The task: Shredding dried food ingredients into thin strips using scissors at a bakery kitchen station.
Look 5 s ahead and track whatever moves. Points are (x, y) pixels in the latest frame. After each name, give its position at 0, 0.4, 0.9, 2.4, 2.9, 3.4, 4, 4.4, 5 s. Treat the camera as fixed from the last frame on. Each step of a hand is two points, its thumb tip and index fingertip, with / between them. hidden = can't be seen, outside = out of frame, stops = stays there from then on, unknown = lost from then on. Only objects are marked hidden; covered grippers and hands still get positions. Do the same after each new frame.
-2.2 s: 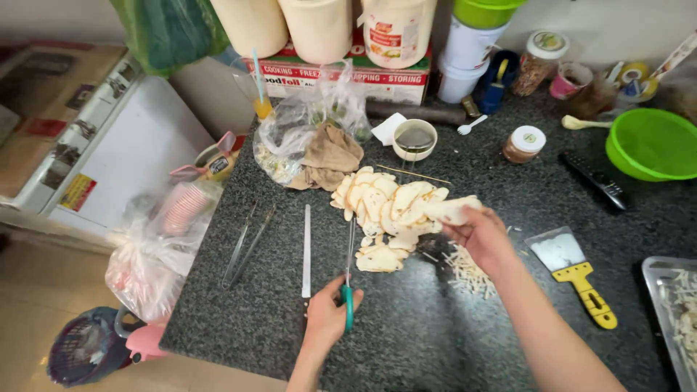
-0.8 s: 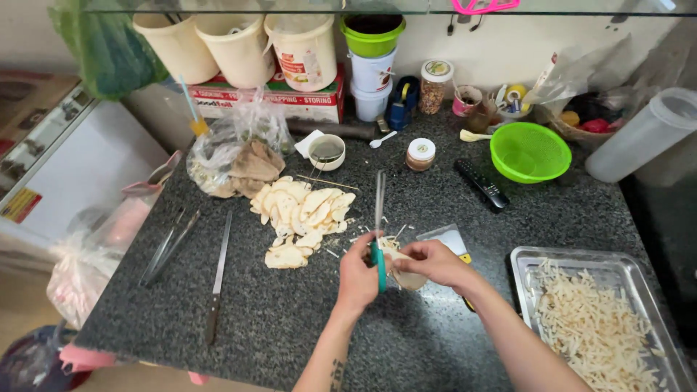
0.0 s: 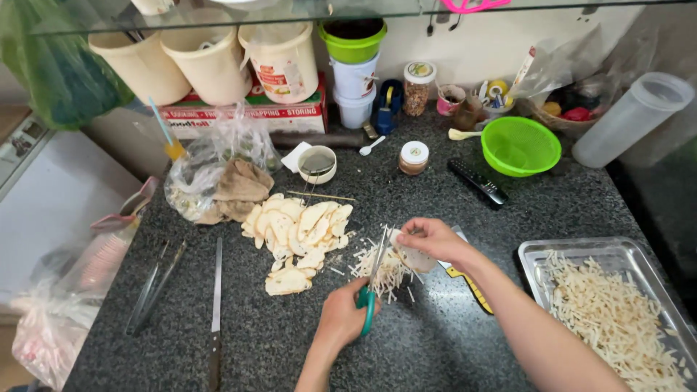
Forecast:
teal-handled scissors: (371, 283) (375, 283) (385, 286) (385, 287) (379, 282) (388, 283) (389, 283) (382, 283) (388, 283)
pale dried food slices held as a small stack: (412, 253) (417, 255) (421, 264) (420, 267) (422, 256) stops
left hand: (376, 306)/(367, 284) (379, 304)/(371, 282) (388, 309)/(379, 287) (390, 314)/(384, 306) (386, 311)/(378, 291) (396, 308)/(388, 284) (395, 308)/(392, 299) (390, 309)/(382, 290) (393, 309)/(389, 301)
right hand: (402, 242)/(401, 240) (405, 244)/(402, 242) (404, 254)/(404, 257) (400, 260)/(403, 259) (409, 249)/(409, 246) (404, 252)/(406, 248) (402, 252)/(405, 251) (411, 248)/(410, 243) (406, 252)/(407, 247)

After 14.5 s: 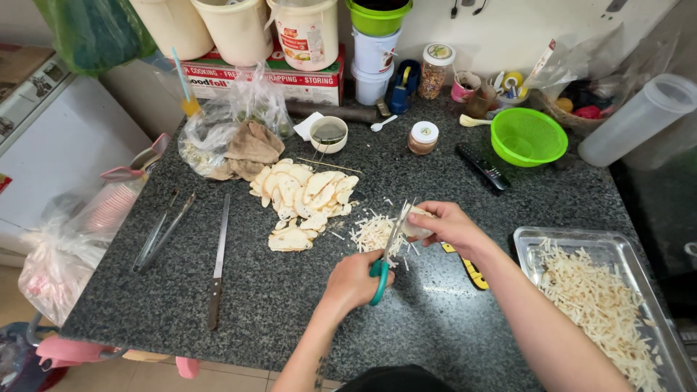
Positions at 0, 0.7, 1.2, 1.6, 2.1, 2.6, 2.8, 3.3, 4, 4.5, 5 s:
teal-handled scissors: (387, 254) (385, 260) (363, 262) (338, 276) (323, 306) (331, 269) (334, 261) (260, 286) (242, 351) (361, 267) (410, 246)
pale dried food slices held as a small stack: (416, 223) (411, 234) (403, 212) (358, 217) (341, 239) (361, 219) (372, 213) (300, 204) (272, 252) (387, 210) (450, 216)
left hand: (392, 280)/(387, 258) (384, 285)/(383, 272) (364, 292)/(358, 275) (346, 304)/(339, 298) (344, 340)/(322, 313) (344, 299)/(326, 273) (346, 287)/(332, 260) (279, 320)/(269, 291) (276, 375)/(236, 358) (377, 295)/(357, 274) (413, 275)/(402, 252)
right hand: (406, 217)/(409, 217) (402, 227)/(406, 230) (400, 207)/(405, 208) (358, 210)/(359, 210) (337, 232)/(332, 233) (359, 214)/(353, 213) (370, 209)/(363, 208) (297, 203)/(296, 200) (271, 247)/(264, 251) (382, 203)/(376, 207) (451, 214)/(443, 211)

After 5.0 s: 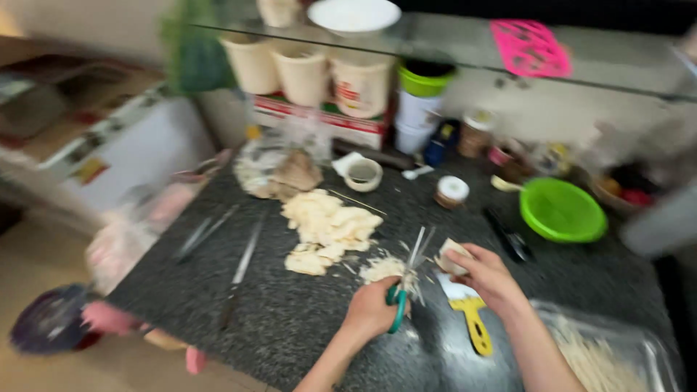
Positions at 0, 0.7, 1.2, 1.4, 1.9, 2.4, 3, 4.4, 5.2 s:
teal-handled scissors: (406, 279) (417, 296) (399, 303) (392, 303) (399, 300) (397, 303) (397, 298) (399, 296) (389, 296)
pale dried food slices held as a small stack: (453, 257) (448, 270) (426, 277) (429, 271) (426, 270) (423, 273) (427, 264) stops
left hand: (404, 307)/(399, 283) (412, 322)/(409, 316) (396, 330)/(394, 318) (392, 329)/(384, 326) (397, 326)/(390, 322) (395, 329)/(397, 314) (397, 324)/(393, 315) (398, 322)/(395, 307) (389, 320)/(389, 305)
right hand: (453, 255)/(447, 252) (445, 267)/(440, 265) (421, 274)/(417, 274) (426, 269)/(423, 268) (421, 268)/(417, 266) (418, 270)/(415, 268) (424, 263)/(419, 260) stops

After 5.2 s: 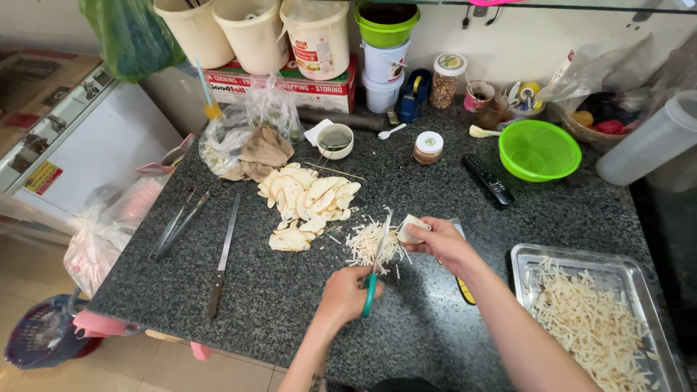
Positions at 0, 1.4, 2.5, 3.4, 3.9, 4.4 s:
left hand: (378, 290)/(376, 275) (381, 291)/(383, 278) (392, 289)/(387, 274) (384, 290)/(381, 275) (396, 289)/(387, 269) (393, 290)/(387, 281)

